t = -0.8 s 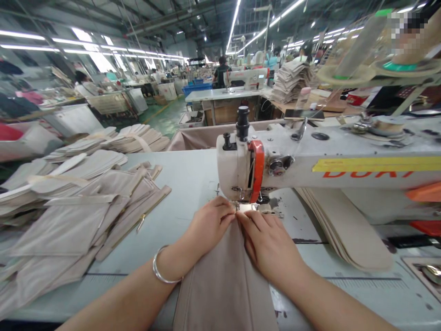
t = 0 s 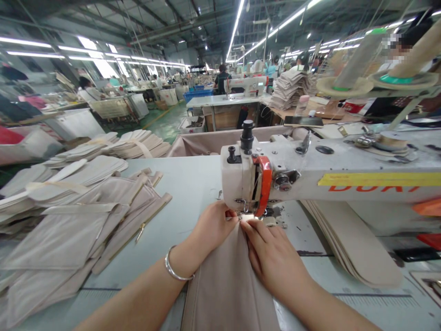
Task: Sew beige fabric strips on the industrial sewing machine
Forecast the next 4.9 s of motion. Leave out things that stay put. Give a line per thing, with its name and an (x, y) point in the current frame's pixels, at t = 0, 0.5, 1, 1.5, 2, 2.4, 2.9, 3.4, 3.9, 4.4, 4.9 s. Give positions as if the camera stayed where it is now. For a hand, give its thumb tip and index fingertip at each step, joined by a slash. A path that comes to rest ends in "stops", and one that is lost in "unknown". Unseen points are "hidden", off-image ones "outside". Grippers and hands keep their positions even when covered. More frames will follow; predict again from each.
beige zippered fabric panel: (220, 283) (219, 282) (221, 284) (220, 285) (222, 286) (220, 266) (219, 248) (218, 234) (216, 214) (214, 200) (215, 193)
rounded beige fabric strip: (260, 292) (260, 291) (261, 293) (262, 292) (265, 292) (259, 285) (257, 275) (252, 256) (243, 233) (239, 231) (239, 224)
left hand: (236, 218)/(240, 219) (235, 218)/(239, 220) (234, 216)/(239, 215) (236, 238)/(244, 227) (237, 240)/(245, 230) (240, 275)/(251, 260) (245, 302)/(250, 286) (239, 284)/(253, 278) (235, 252)/(245, 252) (233, 228)/(244, 230) (232, 219)/(242, 222)

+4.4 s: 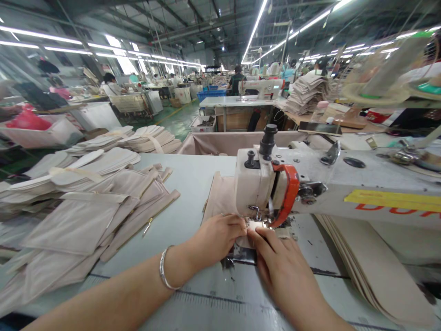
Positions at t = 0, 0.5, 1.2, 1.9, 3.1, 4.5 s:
beige zippered fabric panel: (222, 202) (224, 195) (219, 188) (220, 156) hidden hidden
rounded beige fabric strip: (386, 268) (386, 268) (386, 268) (362, 248) (348, 251) (252, 295)
left hand: (240, 233)/(250, 237) (239, 224)/(249, 228) (233, 221)/(245, 226) unknown
right hand: (263, 252)/(249, 232) (260, 253)/(249, 232) (253, 251)/(247, 231) (365, 268)/(384, 245) (375, 267)/(370, 265) (272, 296)/(262, 263)

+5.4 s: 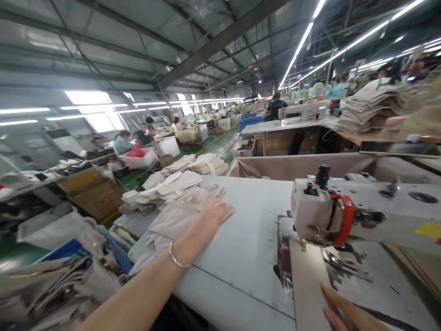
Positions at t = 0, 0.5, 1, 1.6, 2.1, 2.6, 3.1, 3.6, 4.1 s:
rounded beige fabric strip: hidden hidden hidden (325, 329) outside outside outside outside (335, 323)
beige zippered fabric panel: (174, 219) (182, 223) (248, 276) (271, 299) (285, 302) (288, 302) (287, 304) (287, 304) (285, 268)
left hand: (236, 221)/(247, 217) (184, 195)/(187, 191) (255, 247)/(254, 231) (288, 248)/(296, 244) (299, 248)/(304, 251) (301, 244)/(305, 246) (304, 270)/(313, 262) (301, 282)/(318, 273) outside/(326, 315)

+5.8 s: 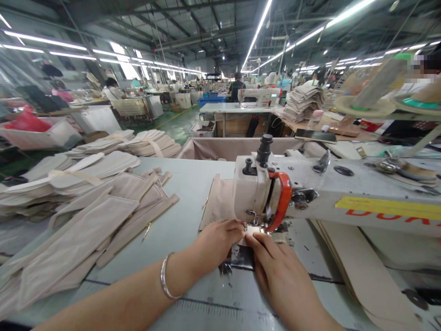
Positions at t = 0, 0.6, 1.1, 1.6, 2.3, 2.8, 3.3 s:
rounded beige fabric strip: (246, 234) (248, 229) (249, 230) hidden hidden (230, 185) (230, 185)
beige zippered fabric panel: (220, 204) (219, 197) (217, 195) (212, 178) stops
rounded beige fabric strip: (372, 274) (372, 274) (372, 274) (356, 257) (352, 254) (300, 271) (250, 287)
left hand: (241, 239)/(248, 241) (236, 227)/(247, 231) (235, 226)/(244, 230) (229, 222)/(235, 206) (228, 233)/(235, 223) (235, 244)/(243, 239) (238, 252)/(246, 233)
right hand: (260, 258)/(247, 236) (260, 255)/(249, 232) (309, 266)/(295, 260) (354, 266)/(374, 248) (349, 262)/(377, 240) unknown

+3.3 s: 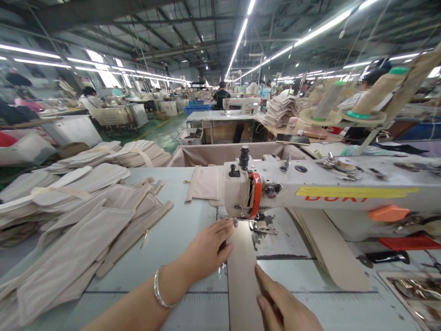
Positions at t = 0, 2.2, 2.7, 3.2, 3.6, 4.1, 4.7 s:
rounded beige fabric strip: (243, 276) (245, 277) (244, 276) (244, 275) (245, 285) (253, 294) (254, 292)
beige zippered fabric panel: (77, 253) (77, 253) (77, 253) (75, 242) (84, 250) (210, 297) (218, 282)
left hand: (231, 247)/(237, 229) (226, 253)/(235, 233) (226, 253)/(234, 233) (149, 219)/(162, 211) (113, 208)/(118, 205) (224, 231)/(228, 232) (232, 227)/(233, 230)

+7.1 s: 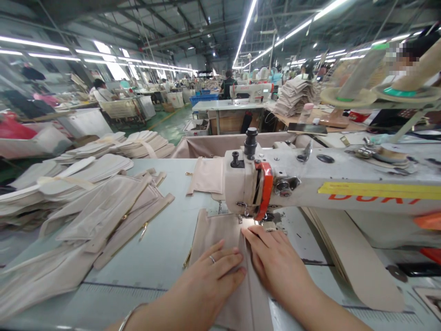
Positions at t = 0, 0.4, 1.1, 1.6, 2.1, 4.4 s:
rounded beige fabric strip: (258, 290) (255, 276) (243, 242) (242, 230) (239, 223) hidden
beige zippered fabric panel: (217, 262) (218, 246) (217, 215) (214, 200) (213, 192) hidden
rounded beige fabric strip: (358, 256) (358, 256) (358, 256) (358, 256) (358, 256) (246, 274)
left hand: (230, 291)/(249, 279) (240, 310)/(250, 285) (234, 261)/(245, 256) (234, 232)/(243, 234) (232, 222)/(240, 225) (234, 245)/(242, 231)
right hand: (256, 248)/(244, 231) (257, 248)/(243, 231) (257, 248)/(243, 231) (256, 247)/(242, 229) (255, 246)/(242, 227) (269, 293)/(254, 265)

